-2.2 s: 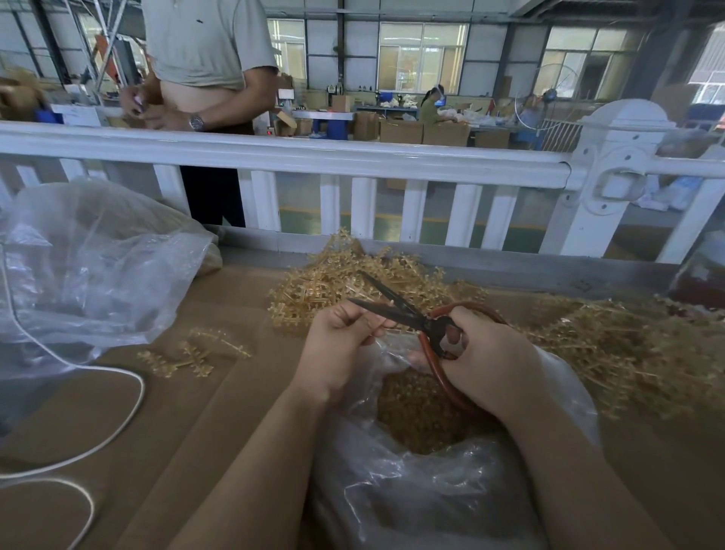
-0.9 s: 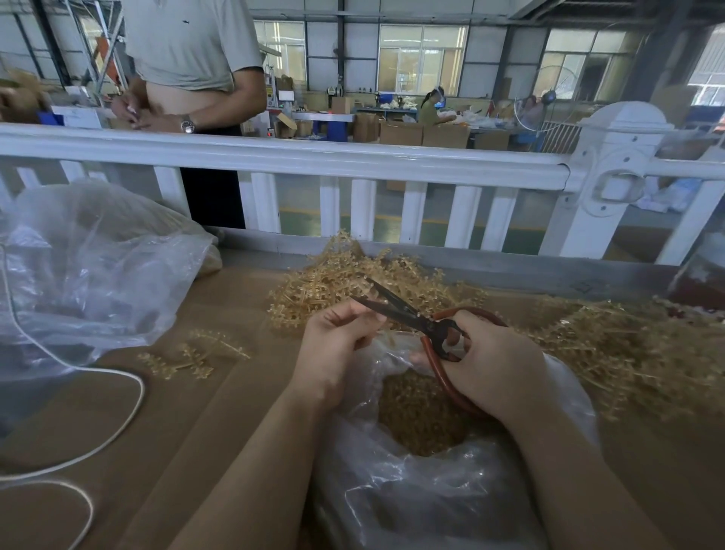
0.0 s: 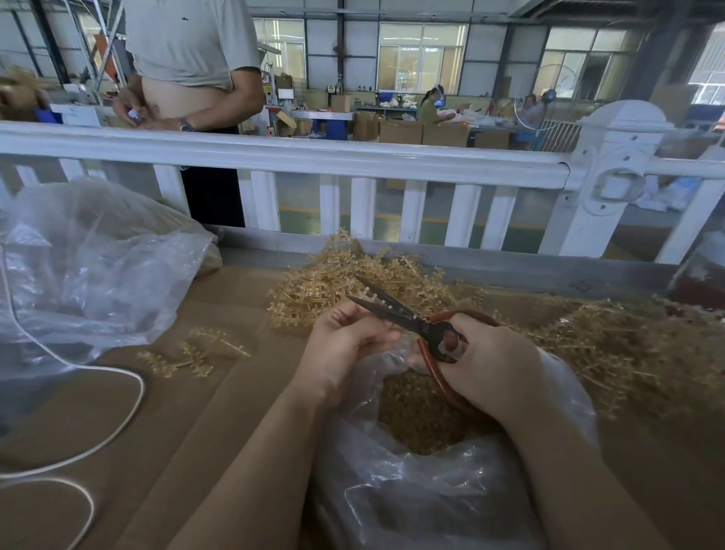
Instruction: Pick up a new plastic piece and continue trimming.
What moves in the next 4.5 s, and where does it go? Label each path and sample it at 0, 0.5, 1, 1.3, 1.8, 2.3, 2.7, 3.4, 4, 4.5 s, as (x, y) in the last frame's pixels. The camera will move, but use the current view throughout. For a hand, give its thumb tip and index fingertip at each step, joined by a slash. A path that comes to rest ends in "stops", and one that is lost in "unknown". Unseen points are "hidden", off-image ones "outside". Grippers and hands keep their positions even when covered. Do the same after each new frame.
red-handled scissors: (429, 331) (430, 332) (432, 332) (432, 333) (432, 330) (431, 331) (431, 331) (431, 333) (431, 330) (448, 311)
left hand: (386, 328)/(387, 321) (393, 335)/(394, 327) (381, 317)/(390, 314) (380, 317)/(389, 315) (378, 304)/(392, 310) (379, 313)/(396, 315) (381, 309)/(396, 312) (380, 320)/(394, 315) (375, 316)/(390, 313) (344, 310)/(357, 309)
right hand: (409, 351)/(435, 342) (412, 354)/(436, 340) (414, 352)/(438, 338) (413, 357)/(440, 343) (413, 356)/(435, 332) (409, 357)/(430, 336) (407, 359)/(432, 340) (404, 361)/(432, 346) (412, 364)/(443, 353) (419, 338)/(436, 337)

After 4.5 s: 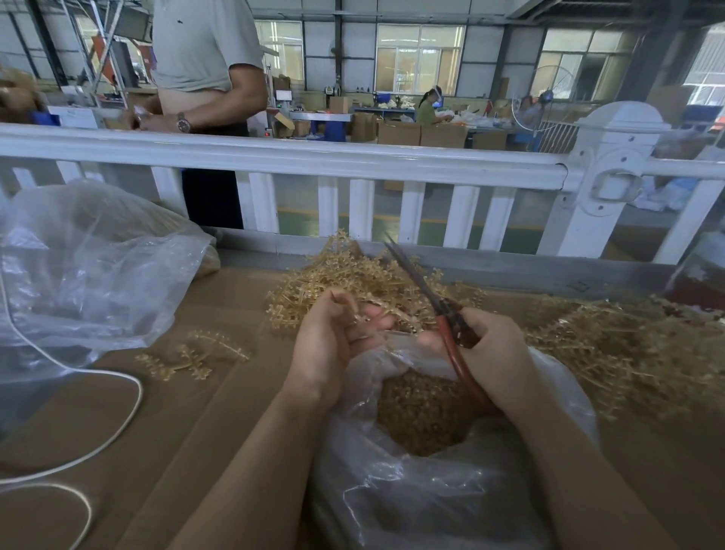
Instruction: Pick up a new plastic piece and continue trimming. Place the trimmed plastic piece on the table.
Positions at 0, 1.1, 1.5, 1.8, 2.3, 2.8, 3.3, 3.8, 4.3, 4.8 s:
red-handled scissors: (446, 312) (447, 301) (437, 306) (448, 303) (444, 306) (433, 315) (433, 315) (457, 287) (477, 280) (459, 286)
gold plastic sprig: (381, 312) (374, 336) (366, 335) (330, 304) (235, 342) stops
gold plastic sprig: hidden hidden hidden hidden hidden hidden (302, 300) (394, 295) (404, 313) (401, 332)
left hand: (342, 311)/(356, 311) (341, 313)/(351, 325) (341, 312)/(347, 321) (292, 291)/(299, 298) (201, 307)/(212, 334) (287, 316)/(296, 301) (297, 294)/(294, 294) (383, 264)/(389, 280) (392, 287)/(398, 305) (412, 313)/(405, 326)
right hand: (417, 339)/(434, 338) (421, 326)/(423, 343) (409, 334)/(409, 341) (421, 325)/(421, 336) (418, 328)/(431, 348) (411, 340)/(430, 348) (411, 338)/(433, 348) (426, 305)/(432, 332) (445, 305)/(440, 309) (433, 308)/(426, 320)

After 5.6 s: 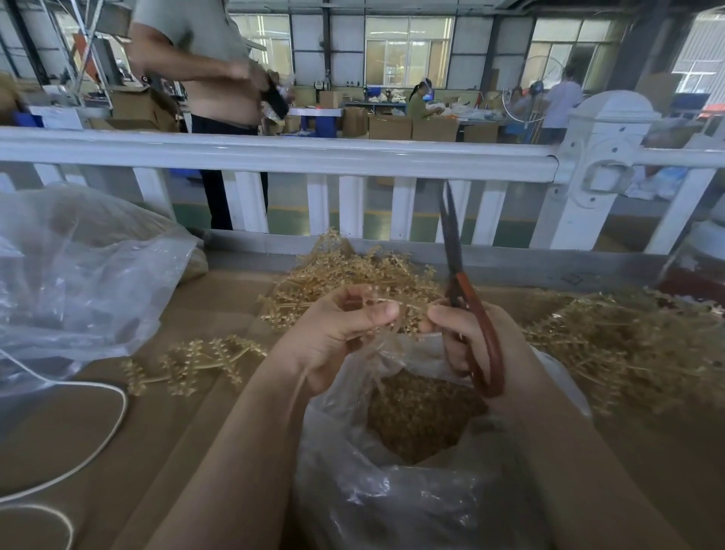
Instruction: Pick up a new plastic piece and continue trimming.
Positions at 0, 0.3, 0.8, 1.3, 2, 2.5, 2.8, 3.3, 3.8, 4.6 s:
red-handled scissors: (460, 282) (474, 279) (446, 289) (444, 287) (421, 319) (422, 321) (423, 320) (425, 321) (427, 327) (426, 330)
gold plastic sprig: (402, 314) (403, 293) (391, 313) (384, 316) (356, 296) (359, 295) (359, 295) (353, 303) (339, 293) (346, 296)
left hand: (398, 316)/(385, 296) (429, 332)/(426, 319) (426, 335)/(421, 322) (414, 327)/(415, 323) (382, 300)/(387, 306) (383, 299)/(389, 307) (383, 301)/(386, 306) (363, 287)/(369, 286) (362, 305)/(361, 299) (372, 309)/(377, 310)
right hand: (425, 311)/(424, 319) (434, 300)/(432, 312) (411, 319)/(415, 320) (413, 315)/(416, 320) (392, 351)/(418, 326) (393, 352)/(421, 330) (388, 352)/(420, 327) (394, 354)/(421, 331) (400, 363)/(435, 348) (397, 363)/(431, 349)

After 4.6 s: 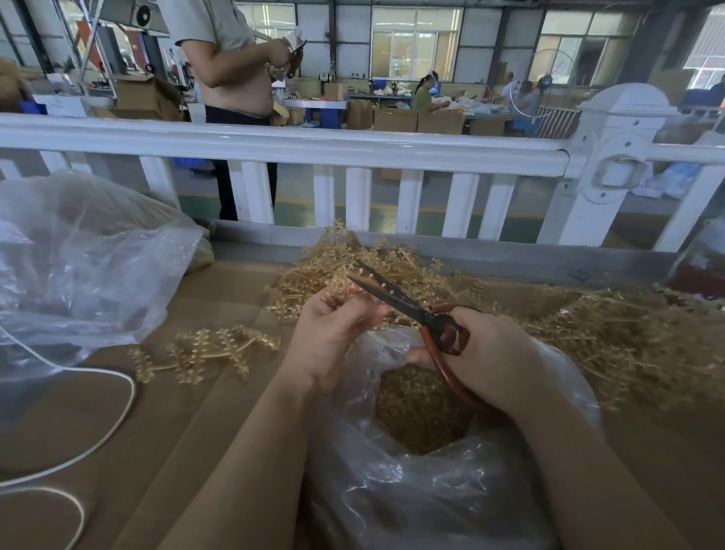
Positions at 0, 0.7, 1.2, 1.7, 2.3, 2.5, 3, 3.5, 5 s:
gold plastic sprig: (355, 287) (358, 287) (369, 296) (370, 298) (373, 309) (375, 306) (378, 304) (378, 305) (386, 315)
left hand: (380, 301)/(385, 301) (380, 297)/(386, 295) (389, 304)/(396, 304) (393, 317)/(396, 316) (388, 308)/(387, 300) (381, 304)/(387, 300) (391, 305)/(400, 302) (380, 297)/(392, 302) (387, 315)/(398, 325)
right hand: (405, 355)/(438, 342) (412, 355)/(442, 339) (408, 351)/(434, 330) (408, 349)/(438, 332) (410, 354)/(434, 336) (410, 354)/(433, 337) (411, 348)/(430, 324) (408, 351)/(437, 333) (425, 335)/(431, 328)

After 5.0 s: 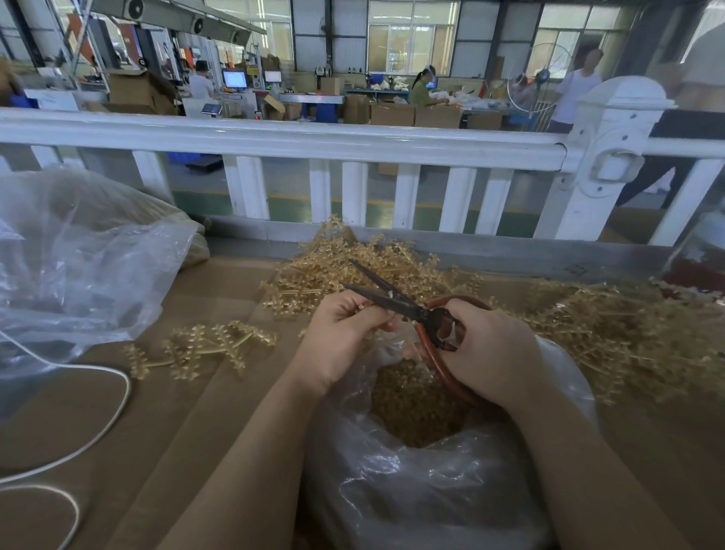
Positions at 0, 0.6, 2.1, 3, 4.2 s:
red-handled scissors: (428, 318) (443, 293) (432, 304) stops
gold plastic sprig: (383, 311) (396, 312) (366, 281) (362, 282) (370, 284)
left hand: (384, 311)/(396, 320) (386, 290)/(398, 301) (378, 289)/(380, 286) (380, 294)/(379, 288) (392, 299)/(388, 289)
right hand: (422, 330)/(429, 323) (421, 321)/(427, 325) (406, 330)/(422, 308) (405, 328)/(432, 318) (402, 327)/(440, 316)

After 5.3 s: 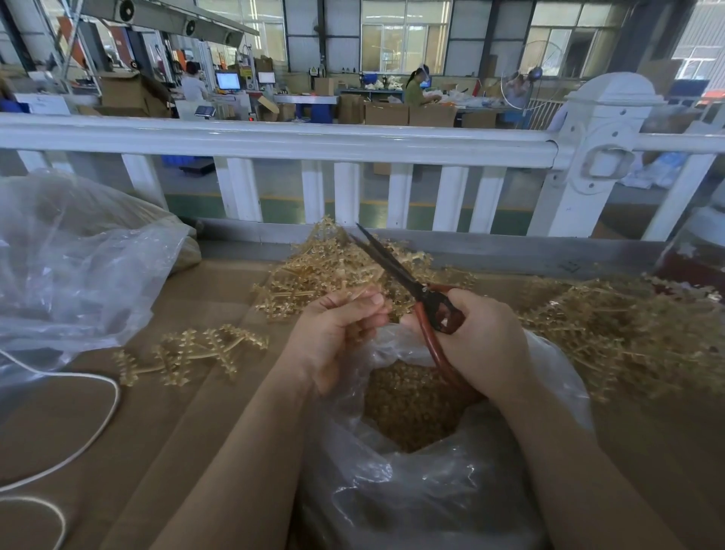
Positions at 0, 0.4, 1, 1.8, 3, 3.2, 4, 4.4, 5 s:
red-handled scissors: (426, 296) (452, 273) (450, 274) (436, 269) (416, 305) stops
gold plastic sprig: (374, 295) (397, 290) (400, 300) (382, 281) (362, 290) (359, 288) (367, 309) (366, 312) (374, 315)
left hand: (385, 304)/(384, 295) (408, 332)/(405, 316) (420, 350)/(407, 324) (386, 299)/(382, 294) (372, 298)/(370, 297) (370, 297)/(361, 289) (367, 290)/(379, 285) (361, 287)/(372, 284) (372, 293)/(380, 290)
right hand: (400, 319)/(433, 325) (426, 288)/(433, 302) (420, 304)/(426, 294) (404, 298)/(427, 291) (390, 336)/(425, 317) (395, 330)/(431, 321) (395, 333)/(429, 320) (398, 329)/(431, 315) (401, 327)/(430, 317)

